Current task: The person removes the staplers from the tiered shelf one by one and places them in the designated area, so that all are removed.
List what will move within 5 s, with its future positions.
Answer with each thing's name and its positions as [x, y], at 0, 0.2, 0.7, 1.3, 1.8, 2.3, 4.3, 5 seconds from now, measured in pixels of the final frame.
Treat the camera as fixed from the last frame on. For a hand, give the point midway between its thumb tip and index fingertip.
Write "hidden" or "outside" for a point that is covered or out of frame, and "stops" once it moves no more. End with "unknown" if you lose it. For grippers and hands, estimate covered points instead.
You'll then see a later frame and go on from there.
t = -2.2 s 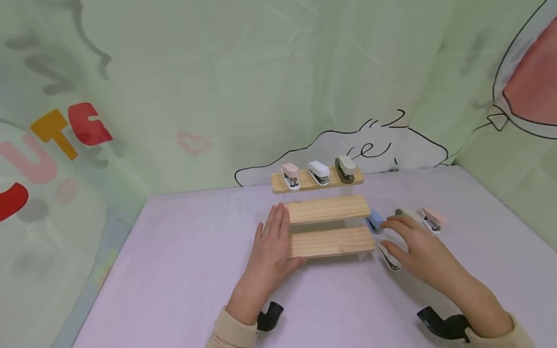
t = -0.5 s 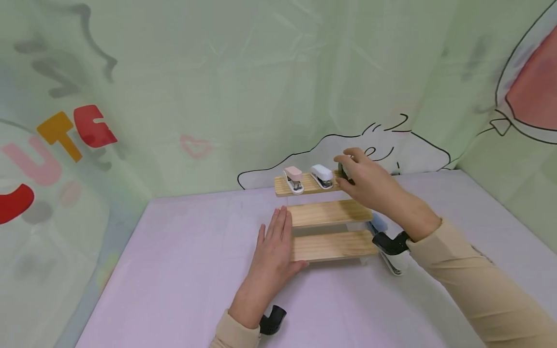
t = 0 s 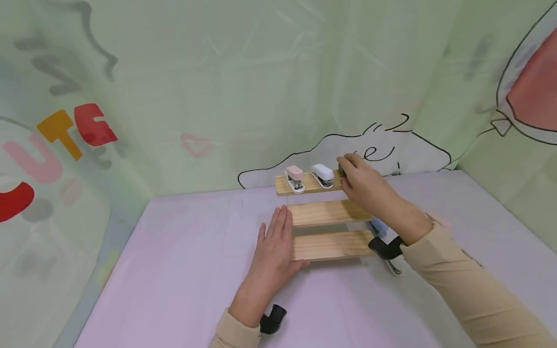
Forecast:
olive green mini stapler: [343, 173] [342, 173] [349, 173] [364, 176] [377, 186] [393, 200] [436, 246] [433, 256]
right hand: [353, 169] [354, 169] [356, 168] [368, 171] [383, 180] [398, 194] [438, 238] [434, 251]

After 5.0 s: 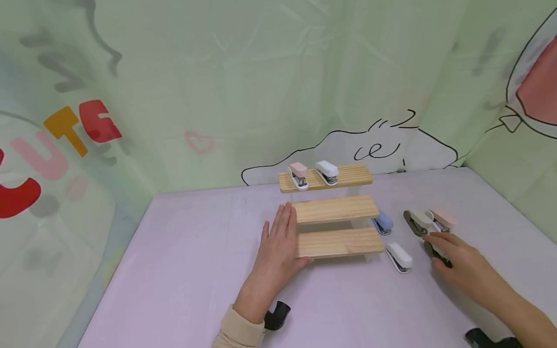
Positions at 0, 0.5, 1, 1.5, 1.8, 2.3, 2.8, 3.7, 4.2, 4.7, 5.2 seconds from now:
white mini stapler: [327, 172] [327, 172] [327, 172] [327, 172] [327, 172] [327, 172] [326, 172] [327, 174] [333, 174] [346, 177] [378, 188]
right hand: [440, 248] [435, 252] [430, 232] [403, 204] [389, 192] [353, 171] [339, 173] [331, 171] [337, 171] [349, 175] [378, 185]

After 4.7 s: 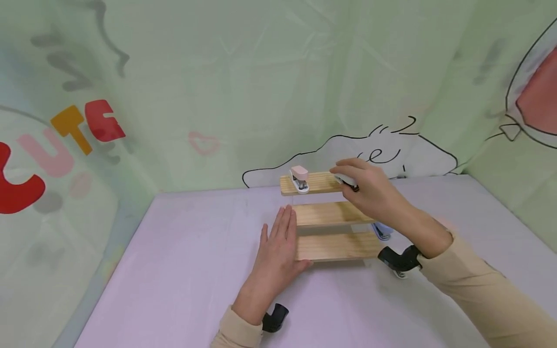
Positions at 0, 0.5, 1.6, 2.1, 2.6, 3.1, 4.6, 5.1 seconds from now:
white mini stapler: [346, 182] [377, 193] [429, 220] [452, 228] [472, 237] [475, 248] [467, 259] [467, 259]
right hand: [350, 179] [377, 190] [427, 215] [451, 223] [469, 233] [474, 246] [446, 220] [418, 203]

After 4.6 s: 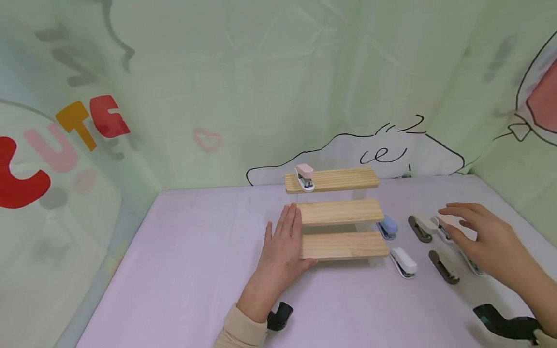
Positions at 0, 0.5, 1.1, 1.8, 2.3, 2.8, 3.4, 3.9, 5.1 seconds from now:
pink mini stapler: [305, 177] [305, 177] [305, 177] [305, 177] [305, 177] [303, 178] [305, 181] [307, 179] [333, 179]
right hand: [453, 221] [425, 203] [394, 193] [356, 184] [333, 177] [318, 178] [310, 181] [313, 179] [337, 179]

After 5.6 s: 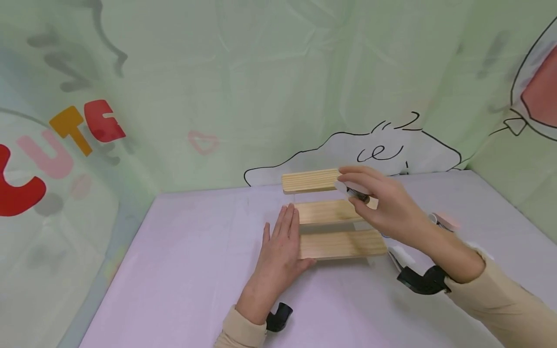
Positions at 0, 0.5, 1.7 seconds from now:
pink mini stapler: [353, 190] [393, 211] [449, 270]
right hand: [359, 191] [392, 209] [440, 261]

